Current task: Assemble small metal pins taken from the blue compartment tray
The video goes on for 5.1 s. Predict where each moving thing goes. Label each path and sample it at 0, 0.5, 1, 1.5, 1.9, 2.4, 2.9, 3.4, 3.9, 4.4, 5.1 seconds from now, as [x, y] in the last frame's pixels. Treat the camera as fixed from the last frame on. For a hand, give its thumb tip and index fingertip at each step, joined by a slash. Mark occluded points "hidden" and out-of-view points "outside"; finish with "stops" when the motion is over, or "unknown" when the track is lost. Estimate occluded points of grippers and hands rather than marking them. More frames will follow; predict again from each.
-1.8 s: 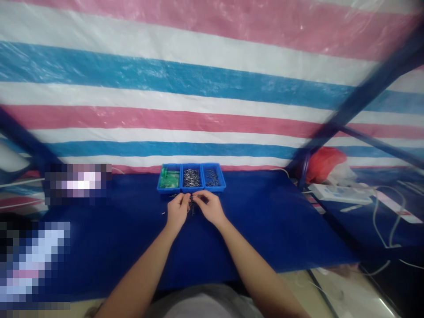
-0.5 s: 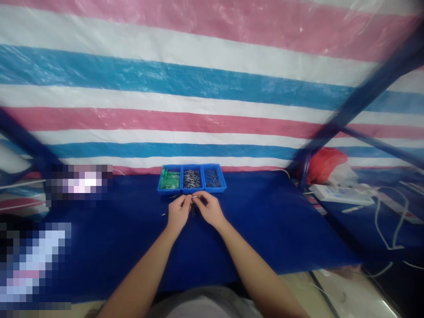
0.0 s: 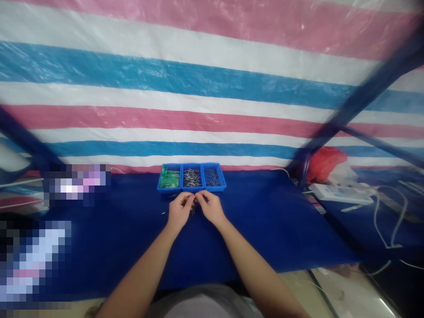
right hand: [197, 194]/[194, 198] [196, 196]/[193, 197] [196, 195]/[194, 195] [197, 195]/[194, 195] [195, 197]/[193, 194] [197, 195]/[196, 196] [196, 195]/[195, 196] [197, 194]/[195, 197] [197, 193]/[196, 199] [195, 195]/[194, 197] [198, 191]/[200, 206]

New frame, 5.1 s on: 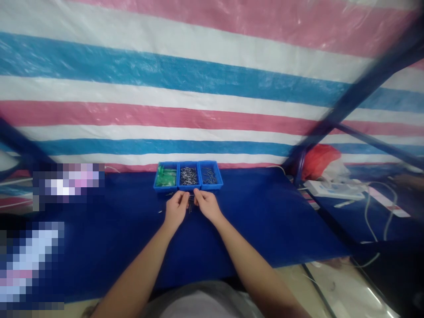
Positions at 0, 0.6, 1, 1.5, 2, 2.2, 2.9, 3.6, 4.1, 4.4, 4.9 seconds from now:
left hand: [188, 193]/[188, 200] [187, 193]/[188, 197] [186, 194]/[186, 192] stops
right hand: [195, 189]/[196, 204] [195, 189]/[195, 195] [196, 188]/[195, 189] [193, 193]/[192, 185] [195, 201]/[189, 199] [195, 201]/[189, 198] [192, 196]/[192, 191] [193, 193]/[192, 191] [191, 195]/[190, 195] [193, 193]/[192, 195] [191, 195]/[190, 192]

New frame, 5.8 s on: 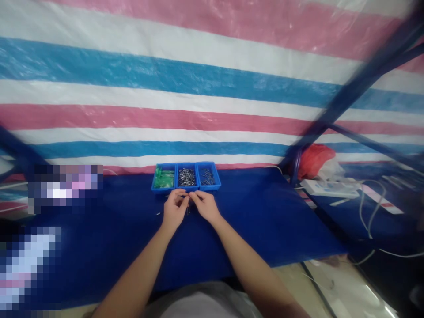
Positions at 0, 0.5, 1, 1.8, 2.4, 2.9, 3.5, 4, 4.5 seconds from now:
right hand: [191, 193]/[190, 201] [189, 196]/[188, 194] [191, 194]/[189, 196] [190, 197]/[188, 195] [191, 195]/[188, 197] [190, 196]/[188, 195] [190, 195]/[190, 191] [190, 194]/[189, 196] [190, 195]/[188, 198]

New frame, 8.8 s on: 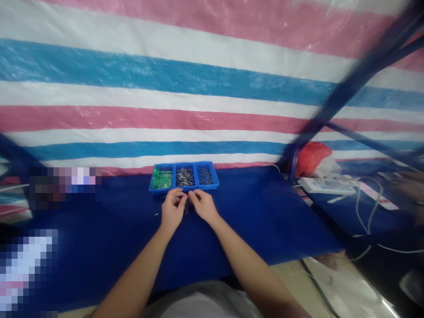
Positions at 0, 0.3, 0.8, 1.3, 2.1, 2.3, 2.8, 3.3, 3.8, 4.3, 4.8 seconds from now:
right hand: [190, 192]/[190, 200] [187, 196]/[186, 196] [189, 194]/[187, 198] [188, 195]/[187, 196] [189, 194]/[187, 199] [188, 195]/[186, 195] [188, 195]/[187, 197] [188, 195]/[187, 192] [188, 193]/[188, 193] [196, 186]/[196, 184] [201, 183]/[201, 181]

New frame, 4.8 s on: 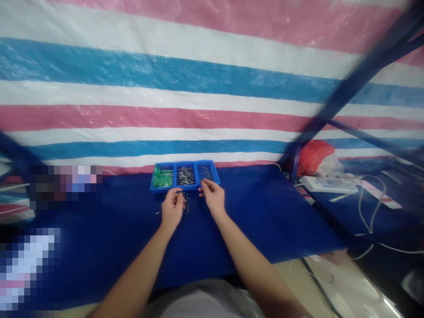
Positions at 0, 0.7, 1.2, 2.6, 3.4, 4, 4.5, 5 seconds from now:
right hand: [202, 182]/[202, 180] [189, 203]/[183, 201] [192, 201]/[186, 199] [190, 194]/[190, 190] [191, 192]/[189, 190] [191, 192]/[189, 191] [190, 193]/[188, 194] [190, 193]/[188, 194]

